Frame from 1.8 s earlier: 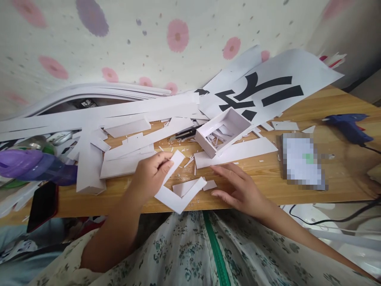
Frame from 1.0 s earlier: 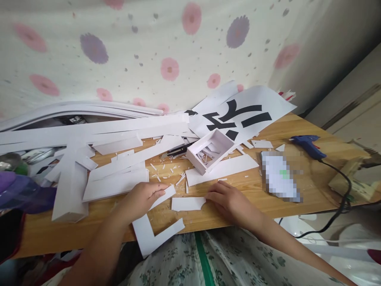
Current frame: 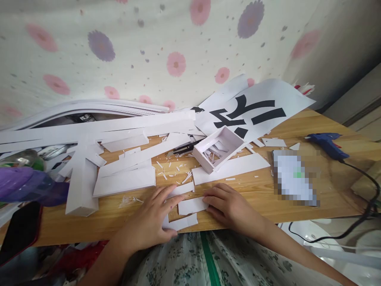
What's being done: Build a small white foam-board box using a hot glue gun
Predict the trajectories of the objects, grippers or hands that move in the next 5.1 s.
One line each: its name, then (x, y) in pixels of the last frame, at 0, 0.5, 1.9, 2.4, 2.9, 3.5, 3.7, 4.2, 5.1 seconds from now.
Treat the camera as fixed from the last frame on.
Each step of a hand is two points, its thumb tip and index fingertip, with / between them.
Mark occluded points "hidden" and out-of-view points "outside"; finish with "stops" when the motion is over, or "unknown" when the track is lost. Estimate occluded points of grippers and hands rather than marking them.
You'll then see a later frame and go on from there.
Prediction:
U-shaped white foam-board cutout: (166, 214) (157, 207) stops
long white foam-board strip: (145, 156) (145, 156) (130, 156) (174, 127) (198, 127) (188, 137) (181, 137) (182, 142) (180, 143)
small open white foam-board box: (218, 149) (218, 149) (209, 123) (212, 121) stops
stack of rectangular white foam-board panels: (124, 180) (124, 180) (124, 180) (126, 179) (129, 167) (125, 172) stops
left hand: (170, 230)/(184, 197) (163, 223)/(180, 197) (135, 194)/(140, 187) (139, 186)/(145, 169) (140, 171)/(142, 154) (170, 206)/(172, 178) (187, 229)/(197, 198) (214, 233)/(234, 209) (198, 221)/(209, 206)
right hand: (207, 206)/(203, 204) (224, 177)/(219, 159) (168, 151)/(162, 140) (215, 150)/(213, 132) (226, 158)/(230, 141) (220, 164)/(223, 145) (217, 166)/(221, 147) (218, 167)/(220, 149) (219, 169)/(219, 151)

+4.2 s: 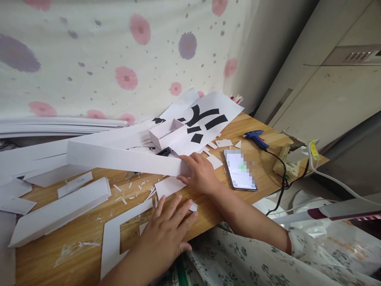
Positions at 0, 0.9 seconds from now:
left hand: (184, 245)/(198, 214) (167, 238)/(174, 218)

